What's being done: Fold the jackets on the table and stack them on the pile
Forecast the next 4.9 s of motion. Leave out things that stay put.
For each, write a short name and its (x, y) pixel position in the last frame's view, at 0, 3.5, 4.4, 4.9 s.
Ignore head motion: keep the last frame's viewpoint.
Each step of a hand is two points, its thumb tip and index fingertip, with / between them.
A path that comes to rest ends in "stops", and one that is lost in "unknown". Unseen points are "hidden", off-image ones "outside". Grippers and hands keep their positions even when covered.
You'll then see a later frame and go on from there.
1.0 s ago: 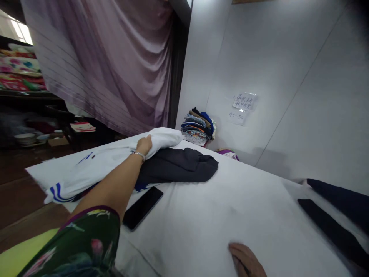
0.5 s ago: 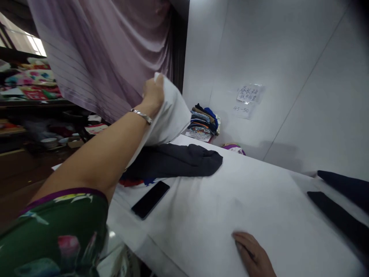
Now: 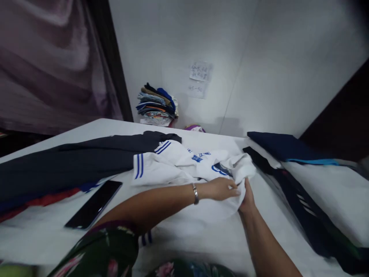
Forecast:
white jacket with blue denim panel: (193, 173) (198, 196) (201, 195) (204, 193)
left hand: (241, 193)/(238, 192) (209, 228)/(210, 218) (203, 142)/(202, 143) (213, 147)/(211, 145)

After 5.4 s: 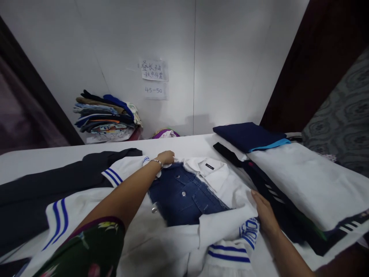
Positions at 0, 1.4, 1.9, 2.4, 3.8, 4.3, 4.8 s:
white jacket with blue denim panel: (176, 217) (180, 121) (177, 147) (174, 174) (175, 208) stops
right hand: (249, 192)/(247, 190) outside unknown

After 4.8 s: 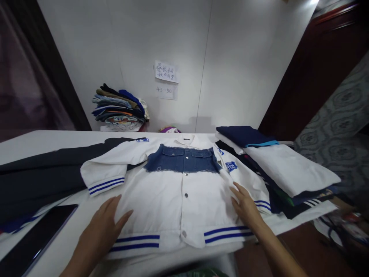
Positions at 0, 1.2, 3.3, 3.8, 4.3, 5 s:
right hand: (236, 202)/(231, 192) (248, 189)/(243, 184) (193, 165)/(188, 157) (231, 197)/(229, 186) (237, 199)/(240, 188) (238, 198)/(240, 184)

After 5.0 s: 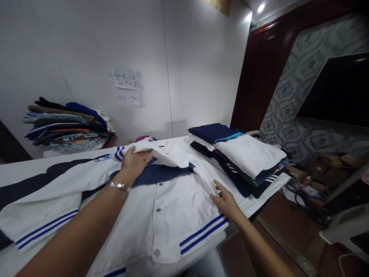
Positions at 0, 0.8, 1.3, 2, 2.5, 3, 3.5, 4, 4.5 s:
left hand: (135, 147)/(145, 144) (131, 108)/(136, 111) (153, 153)/(150, 154) (167, 169)/(166, 168) (163, 171)/(165, 171) (162, 171)/(163, 170) (168, 149)/(168, 151) (168, 148)/(166, 148) (168, 147)/(165, 144)
right hand: (212, 195)/(213, 181) (178, 218)/(175, 215) (181, 215)/(177, 205) (186, 231)/(182, 212) (176, 212)/(173, 194) (172, 183)/(174, 172) (169, 187)/(171, 177) stops

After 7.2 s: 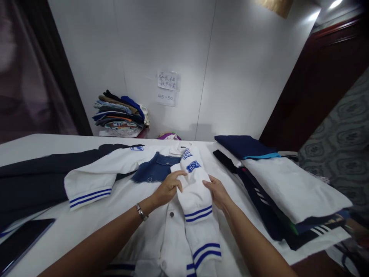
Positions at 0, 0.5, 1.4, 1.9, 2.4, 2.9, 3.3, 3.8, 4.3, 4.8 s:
white jacket with blue denim panel: (174, 197) (173, 196) (172, 197) (173, 195) (173, 194) (169, 197) (163, 206) (166, 204) (167, 203) (155, 211)
left hand: (174, 188)/(181, 193) (176, 194)/(188, 188) (193, 205)/(192, 189) (192, 205)/(191, 189) (192, 205)/(191, 189) (193, 206)/(192, 190) (194, 207)/(192, 191) (108, 177)/(96, 167) (71, 179)/(74, 174) (146, 197)/(152, 195)
right hand: (203, 181)/(198, 176) (207, 198)/(209, 186) (188, 174)/(191, 163) (189, 170)/(193, 164) (184, 165)/(188, 160) (193, 191)/(195, 180) (195, 197)/(196, 186) (192, 224)/(190, 208) (192, 224)/(191, 209) (169, 192)/(165, 187)

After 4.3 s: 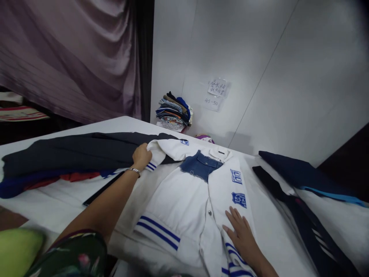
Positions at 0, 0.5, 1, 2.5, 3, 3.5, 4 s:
white jacket with blue denim panel: (202, 196) (201, 199) (204, 199) (202, 201) (212, 202) (218, 199) (220, 202)
left hand: (149, 151)/(149, 148) (201, 184)/(205, 184) (186, 209)/(196, 201) (162, 191)/(162, 179) (203, 205)/(203, 204) (206, 204)/(207, 202) (203, 231)/(200, 228)
right hand: (225, 227)/(224, 212) (218, 187)/(211, 182) (197, 199)/(200, 185) (250, 118)/(247, 117) (273, 105)/(270, 102) (269, 123)/(270, 122) (249, 134)/(247, 137)

